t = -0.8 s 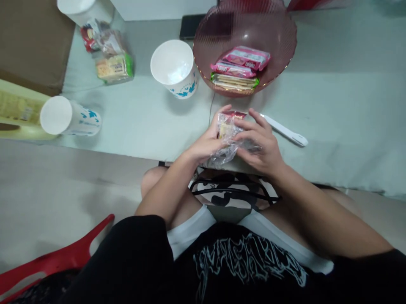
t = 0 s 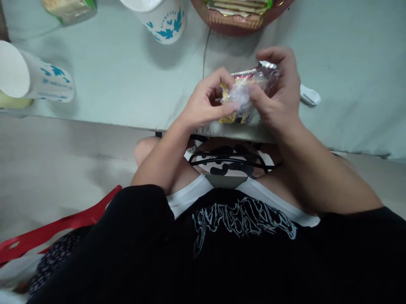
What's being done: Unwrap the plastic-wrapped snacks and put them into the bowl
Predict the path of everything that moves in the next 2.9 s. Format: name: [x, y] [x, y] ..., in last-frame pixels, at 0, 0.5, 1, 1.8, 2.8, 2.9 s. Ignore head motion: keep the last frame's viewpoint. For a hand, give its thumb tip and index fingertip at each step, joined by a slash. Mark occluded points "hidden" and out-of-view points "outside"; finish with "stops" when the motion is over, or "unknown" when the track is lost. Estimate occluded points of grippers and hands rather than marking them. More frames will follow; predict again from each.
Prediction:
yellow and red snack packets: [241, 95] [229, 89] [219, 75] [207, 64] outside outside
clear plastic wrap: [244, 95] [237, 88] [226, 64] [206, 40] hidden hidden
white utility knife: [306, 95] [306, 95] [277, 61] [270, 78] [294, 77] [298, 78]
left hand: [214, 88]/[211, 88] [215, 84]/[210, 73] [219, 71]/[199, 70] [193, 47]/[184, 53] unknown
right hand: [241, 84]/[251, 66] [252, 79]/[254, 60] [272, 75]/[263, 76] [271, 83]/[273, 75] [307, 67]/[295, 60] [274, 88]/[268, 78]

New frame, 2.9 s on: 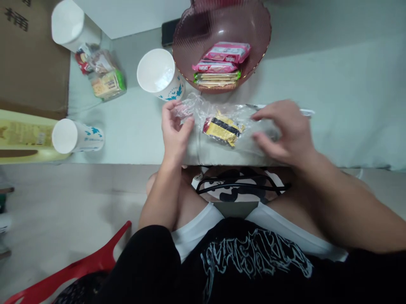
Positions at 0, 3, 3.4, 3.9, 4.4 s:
clear plastic wrap: hidden [181, 157] [211, 142] [220, 135] [220, 139]
right hand: [255, 128]/[249, 122] [210, 106]/[208, 73] [232, 135]/[241, 136] [241, 116]/[251, 118] [244, 118]/[251, 121]

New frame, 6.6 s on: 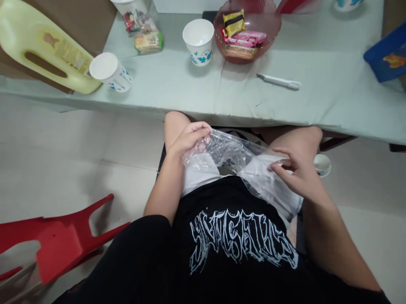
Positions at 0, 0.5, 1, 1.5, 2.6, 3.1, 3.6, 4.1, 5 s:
clear plastic wrap: [238, 158] [224, 160] [239, 131] [238, 121] [237, 115] [230, 119] [228, 107] [218, 94] [193, 36]
left hand: [214, 131]/[210, 133] [222, 120]/[225, 128] [212, 106]/[233, 118] [231, 115]/[233, 118] [232, 104]/[234, 105] [219, 106]/[222, 115] [211, 94]/[208, 94] [214, 88]/[216, 92] [195, 18]/[198, 20]
right hand: [271, 164]/[272, 151] [231, 157]/[233, 162] [239, 123]/[236, 129] [252, 118]/[248, 117] [242, 109]/[241, 111] [252, 110]/[248, 122] [244, 114]/[243, 116] [238, 99]/[232, 93] [243, 95]/[242, 100]

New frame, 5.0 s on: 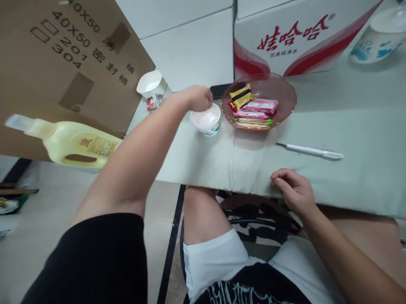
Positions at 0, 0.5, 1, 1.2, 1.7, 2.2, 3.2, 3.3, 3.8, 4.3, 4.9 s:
white utility knife: [311, 151] [311, 151] [311, 151] [311, 151] [306, 154] [264, 174] [264, 184] [277, 188] [326, 167] stops
green-edged cracker packet: hidden hidden [178, 139] [219, 167] [242, 160] [243, 164] [236, 162] [237, 162] [244, 166] [246, 164] [253, 169]
clear plastic wrap: hidden hidden [179, 139] [219, 164] [242, 159] [243, 162] [237, 159] [237, 160] [248, 166] [261, 162] [249, 170]
right hand: [272, 178]/[270, 181] [270, 179]/[268, 184] [271, 179]/[268, 179] [264, 190]/[260, 186] [313, 158]/[307, 152] [264, 185]/[261, 177] [266, 191]/[270, 203] [282, 194]/[287, 206] [270, 186]/[267, 164] [305, 175]/[299, 161] [296, 188]/[291, 188]

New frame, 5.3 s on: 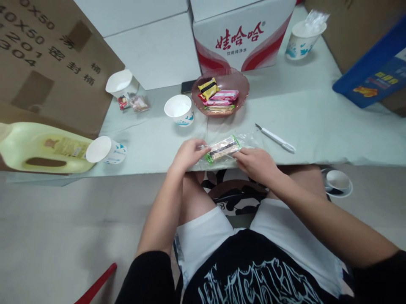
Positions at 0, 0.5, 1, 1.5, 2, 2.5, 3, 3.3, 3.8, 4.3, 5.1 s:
green-edged cracker packet: [223, 149] [223, 153] [220, 148] [233, 157] [245, 84] [226, 79] stops
clear plastic wrap: [225, 152] [223, 156] [217, 152] [215, 145] [226, 148] [220, 147] [224, 144] [218, 145] [219, 149] [223, 158] [229, 159]
left hand: [210, 149]/[208, 149] [208, 134]/[205, 140] [213, 116]/[212, 122] [196, 124]/[196, 130] [199, 129]/[201, 133] [202, 130]/[201, 135] [203, 144]/[199, 128] [196, 150]/[194, 150] [184, 157]/[179, 159] [188, 155]/[181, 154] [194, 147]/[190, 140]
right hand: [239, 158]/[234, 158] [239, 163]/[235, 160] [228, 146]/[220, 137] [240, 158]/[234, 153] [240, 98]/[241, 87] [235, 150]/[228, 142] [241, 151]/[235, 145] [241, 151]/[235, 146] [248, 176]/[240, 160] [261, 150]/[261, 151] [262, 162]/[270, 146]

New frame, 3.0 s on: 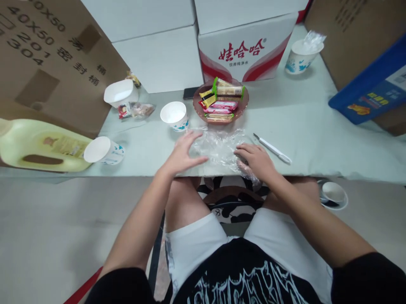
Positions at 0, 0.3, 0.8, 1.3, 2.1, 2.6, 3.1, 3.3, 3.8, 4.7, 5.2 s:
clear plastic wrap: [222, 152] [217, 153] [217, 158] [221, 167] [226, 167] [223, 171] [224, 167] [223, 168] [225, 168] [218, 175] [215, 171]
left hand: [202, 151]/[198, 135] [194, 157]/[192, 157] [182, 163]/[177, 164] [186, 161]/[179, 159] [193, 154]/[189, 146] [212, 161]/[210, 148] [197, 153]/[207, 147] [217, 163]/[216, 162] [212, 165]/[214, 166] [215, 169]/[208, 151] [205, 162]/[207, 159]
right hand: [238, 160]/[233, 154] [239, 160]/[233, 155] [244, 186]/[237, 169] [257, 161]/[257, 161] [258, 172]/[267, 157] [242, 178]/[242, 152] [227, 165]/[229, 166] [229, 167]/[226, 162] [237, 169]/[238, 171] [228, 170]/[226, 155] [230, 159]/[231, 155]

